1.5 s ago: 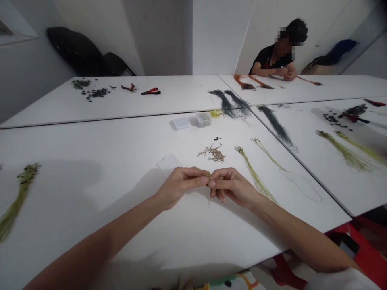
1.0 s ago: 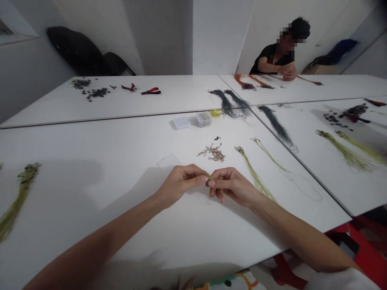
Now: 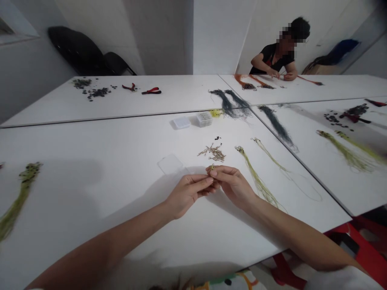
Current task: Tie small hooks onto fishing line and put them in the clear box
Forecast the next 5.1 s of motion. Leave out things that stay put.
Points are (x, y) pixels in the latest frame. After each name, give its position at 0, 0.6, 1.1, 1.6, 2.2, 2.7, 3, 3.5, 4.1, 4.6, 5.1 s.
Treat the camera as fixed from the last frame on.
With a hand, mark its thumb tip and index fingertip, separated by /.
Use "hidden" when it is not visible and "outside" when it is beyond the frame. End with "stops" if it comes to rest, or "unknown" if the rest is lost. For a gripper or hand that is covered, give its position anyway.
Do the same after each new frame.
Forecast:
coiled green fishing line with hooks: (212, 172) (212, 172) (213, 171) (210, 177) (211, 177) (212, 175) (212, 173) (212, 173) (208, 179) stops
left hand: (213, 179)/(218, 184) (212, 179)/(216, 182) (204, 179)/(203, 184) (208, 177)/(211, 179) (203, 173)/(207, 175) (208, 179)/(210, 182) (213, 182)/(215, 188) (211, 179)/(214, 184) (202, 177)/(210, 176) (205, 178)/(207, 184) (206, 177)/(208, 181)
right hand: (212, 174)/(212, 178) (214, 172)/(213, 175) (215, 171)/(215, 174) (211, 183)/(210, 183) (212, 180)/(212, 182) (213, 175)/(214, 179) (213, 175)/(213, 178) (213, 175)/(213, 178) (210, 185)/(209, 185) stops

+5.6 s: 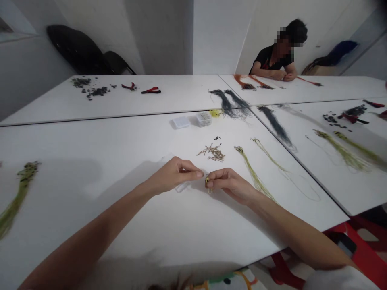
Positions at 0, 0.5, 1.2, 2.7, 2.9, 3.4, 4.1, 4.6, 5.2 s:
coiled green fishing line with hooks: (207, 182) (207, 182) (209, 175) (210, 173) stops
left hand: (203, 175)/(204, 180) (206, 180)/(207, 187) (207, 173)/(212, 177) (207, 172)/(210, 174) (210, 175)/(215, 177) (212, 177)/(217, 179) (209, 175)/(214, 180) stops
right hand: (209, 186)/(210, 189) (209, 186)/(209, 188) (210, 178)/(210, 181) (213, 173)/(211, 176) (213, 173)/(213, 177) (213, 173)/(214, 177) (212, 172)/(213, 177) (213, 173)/(213, 175) (212, 173)/(213, 179)

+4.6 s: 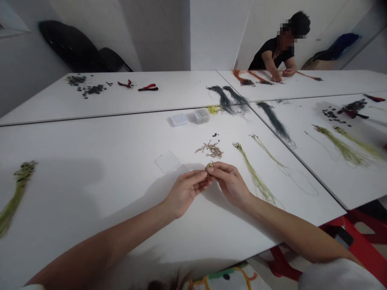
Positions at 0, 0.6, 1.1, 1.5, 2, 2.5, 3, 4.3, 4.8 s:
coiled green fishing line with hooks: (209, 170) (209, 169) (209, 169) (209, 169) (208, 170) (210, 168) (206, 177) (201, 190) (200, 202)
left hand: (207, 173)/(210, 174) (208, 174)/(210, 177) (209, 174)/(213, 178) (207, 173)/(211, 179) (208, 175)/(211, 181) (195, 163)/(199, 164) (191, 158)/(195, 158) unknown
right hand: (210, 170)/(210, 173) (210, 170)/(210, 176) (210, 171)/(210, 174) (210, 170)/(209, 177) (209, 172)/(210, 176) (210, 171)/(209, 172) (207, 181)/(210, 172) (206, 191)/(215, 187) (204, 203)/(213, 194)

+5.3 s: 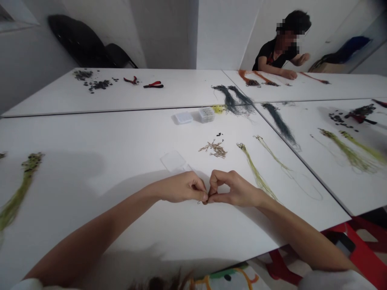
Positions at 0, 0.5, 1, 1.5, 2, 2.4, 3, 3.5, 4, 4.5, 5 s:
coiled green fishing line with hooks: (204, 201) (206, 178) (204, 177) (206, 177) (204, 178) (204, 179) (203, 179) (204, 181) (202, 183) (200, 186) (179, 184)
left hand: (210, 200)/(204, 206) (203, 178)/(201, 188) (202, 176)/(200, 185) (203, 175)/(200, 186) (202, 176)/(200, 186) (203, 177)/(201, 187) (203, 177)/(200, 188) (203, 179)/(202, 188) (204, 182)/(204, 190) (200, 184)/(199, 194) (177, 183)/(176, 192)
right hand: (211, 203)/(217, 193) (207, 189)/(204, 175) (210, 178)/(205, 180) (207, 183)/(205, 179) (209, 180)/(205, 180) (210, 180)/(208, 183) (209, 180)/(204, 181) (210, 181)/(206, 184) (209, 182)/(207, 186) (205, 186)/(202, 188) (195, 204)/(191, 199)

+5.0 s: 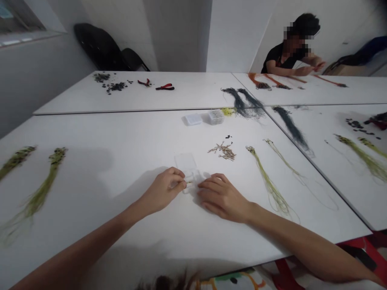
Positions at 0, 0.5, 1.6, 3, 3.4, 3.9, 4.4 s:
coiled green fishing line with hooks: (189, 182) (197, 177) (193, 177) stops
open clear plastic compartment box: (189, 173) (191, 177) (186, 184) stops
left hand: (187, 182)/(185, 190) (194, 177)/(187, 187) (188, 179)/(182, 180) (186, 180)/(179, 183) (187, 180)/(179, 187) (187, 179)/(190, 184) (188, 179)/(188, 178)
right hand: (204, 203)/(200, 198) (203, 209)/(201, 209) (199, 177)/(195, 181) (198, 179)/(194, 182) stops

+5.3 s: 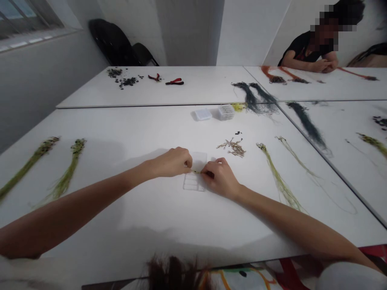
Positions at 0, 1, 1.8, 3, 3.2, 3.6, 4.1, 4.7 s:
left hand: (189, 169)/(189, 172) (194, 180)/(200, 175) (194, 180)/(201, 174) (192, 175)/(200, 168) (188, 171)/(196, 166) (189, 173)/(196, 172) (191, 176)/(199, 171) (190, 179)/(195, 166)

